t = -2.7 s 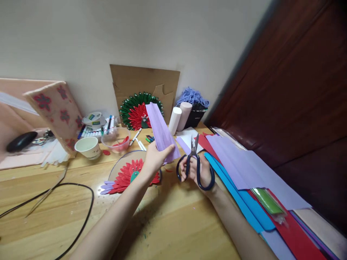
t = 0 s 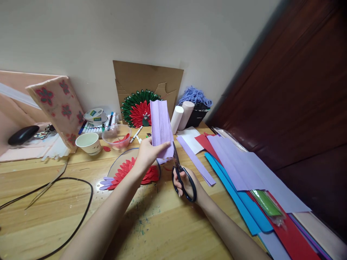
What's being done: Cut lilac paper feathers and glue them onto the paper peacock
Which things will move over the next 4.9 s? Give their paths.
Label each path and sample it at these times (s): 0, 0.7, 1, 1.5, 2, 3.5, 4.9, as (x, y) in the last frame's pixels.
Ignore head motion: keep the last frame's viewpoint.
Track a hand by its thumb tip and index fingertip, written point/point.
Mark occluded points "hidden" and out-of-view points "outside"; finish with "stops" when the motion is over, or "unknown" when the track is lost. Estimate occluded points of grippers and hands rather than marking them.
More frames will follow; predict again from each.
black-handled scissors: (179, 173) (177, 174) (177, 176) (178, 175) (175, 181) (185, 173) (186, 174)
folded lilac paper sheet: (162, 129) (171, 126) (172, 129) (177, 132) (174, 146) (177, 141) (181, 149)
left hand: (171, 143)/(166, 140) (164, 135)/(160, 137) (165, 137)/(162, 138) (169, 138)/(164, 139) (166, 138)/(160, 136) (181, 143)/(174, 146) (177, 146)/(174, 148)
right hand: (181, 172)/(175, 177) (179, 179)/(174, 182) (187, 179)/(171, 183) (185, 180)/(173, 184) (181, 189)/(174, 191) (197, 178)/(179, 181) (192, 180)/(180, 181)

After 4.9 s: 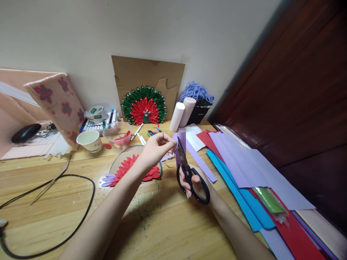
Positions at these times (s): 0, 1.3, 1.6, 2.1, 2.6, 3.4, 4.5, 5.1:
black-handled scissors: (187, 171) (188, 157) (189, 156) (180, 162) stops
folded lilac paper sheet: (182, 146) (189, 172) stops
small lilac paper feather: hidden (169, 139) (168, 140) (173, 144) (153, 135) (160, 137) stops
left hand: (178, 143)/(174, 146) (174, 141)/(172, 144) (173, 142)/(172, 145) (175, 148)/(174, 144) (154, 137)/(158, 134) (157, 141)/(162, 143) (157, 142)/(164, 140) (154, 139)/(159, 138)
right hand: (193, 178)/(181, 178) (184, 158)/(189, 162) (190, 158)/(194, 156) (181, 145)/(179, 141) (160, 136)/(156, 130) (165, 138)/(164, 139) (165, 139)/(164, 139) (166, 137)/(167, 137)

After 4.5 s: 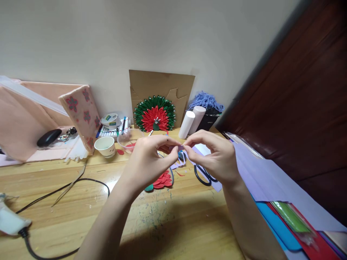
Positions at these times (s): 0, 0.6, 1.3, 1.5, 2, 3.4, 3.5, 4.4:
left hand: (179, 150)/(185, 148) (175, 147)/(180, 147) (184, 147)/(185, 152) (182, 145)/(185, 153) (184, 145)/(184, 150) (177, 143)/(179, 153) (175, 142)/(177, 149) (180, 148)/(186, 146)
right hand: (185, 147)/(185, 147) (186, 146)/(187, 146) (189, 150)/(185, 149) (189, 152)/(182, 151) (185, 146)/(184, 143) (186, 143)/(186, 141) (187, 142)/(188, 141) (188, 146)/(186, 144)

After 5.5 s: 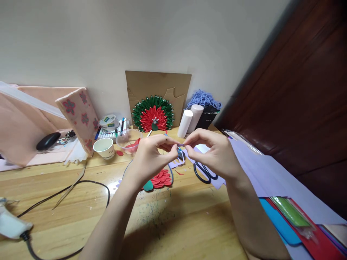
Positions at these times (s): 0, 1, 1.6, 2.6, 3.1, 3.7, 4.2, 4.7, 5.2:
small lilac paper feather: (181, 145) (178, 142) (178, 140) (175, 138) (179, 137) (180, 138) (176, 136) (180, 140) (174, 138)
left hand: (178, 149)/(182, 149) (183, 144)/(181, 147) (179, 138)/(178, 145) (173, 139)/(171, 141) (181, 141)/(177, 134) (179, 137)/(176, 137) (179, 138)/(176, 139) (182, 141)/(177, 142) (184, 142)/(178, 143)
right hand: (186, 147)/(185, 147) (186, 145)/(180, 144) (182, 145)/(177, 141) (189, 142)/(188, 137) (187, 139)/(187, 139) (184, 142)/(185, 138) (188, 141)/(187, 142) (187, 145)/(185, 146) (187, 143)/(182, 142)

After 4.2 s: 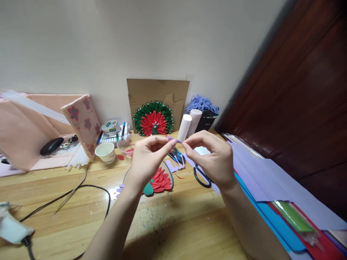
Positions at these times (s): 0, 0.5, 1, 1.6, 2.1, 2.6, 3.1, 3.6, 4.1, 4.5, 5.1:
small lilac paper feather: (175, 140) (178, 144) (173, 142) (178, 140) (178, 141) (173, 143) (174, 143) (174, 144) (171, 141) (172, 141) (168, 146)
left hand: (177, 142)/(175, 143) (180, 145)/(175, 146) (182, 146)/(177, 147) (181, 147)/(178, 145) (180, 145)/(176, 146) (178, 144)/(173, 146) (179, 147)/(176, 147) (179, 145)/(178, 149) (174, 139)/(176, 143) (174, 139)/(174, 145) (166, 139)/(167, 146)
right hand: (185, 145)/(184, 146) (185, 148)/(182, 150) (184, 147)/(180, 146) (184, 145)/(183, 147) (184, 145)/(183, 147) (181, 148)/(178, 148) (179, 147)/(179, 147) (179, 148)/(181, 147) (180, 148)/(177, 145) (181, 149)/(177, 148) (178, 151)/(174, 153)

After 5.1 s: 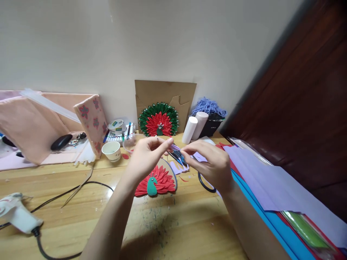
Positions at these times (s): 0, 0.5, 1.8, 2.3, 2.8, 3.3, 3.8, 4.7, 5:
small lilac paper feather: (176, 147) (173, 146) (174, 144) (175, 144) (177, 146) (180, 144) (182, 148) (130, 178) (92, 206)
left hand: (174, 140)/(174, 147) (178, 143)/(176, 148) (179, 142)/(178, 148) (179, 141)/(178, 147) (180, 143)/(179, 147) (178, 145)/(177, 150) (184, 152)/(182, 158) (119, 183)/(124, 179) (86, 211)/(92, 201)
right hand: (185, 153)/(181, 154) (183, 154)/(180, 151) (185, 152)/(181, 150) (184, 149)/(181, 145) (182, 149)/(181, 147) (185, 145)/(185, 145) (190, 149)/(187, 142) (146, 179)/(140, 181) (104, 206)/(96, 210)

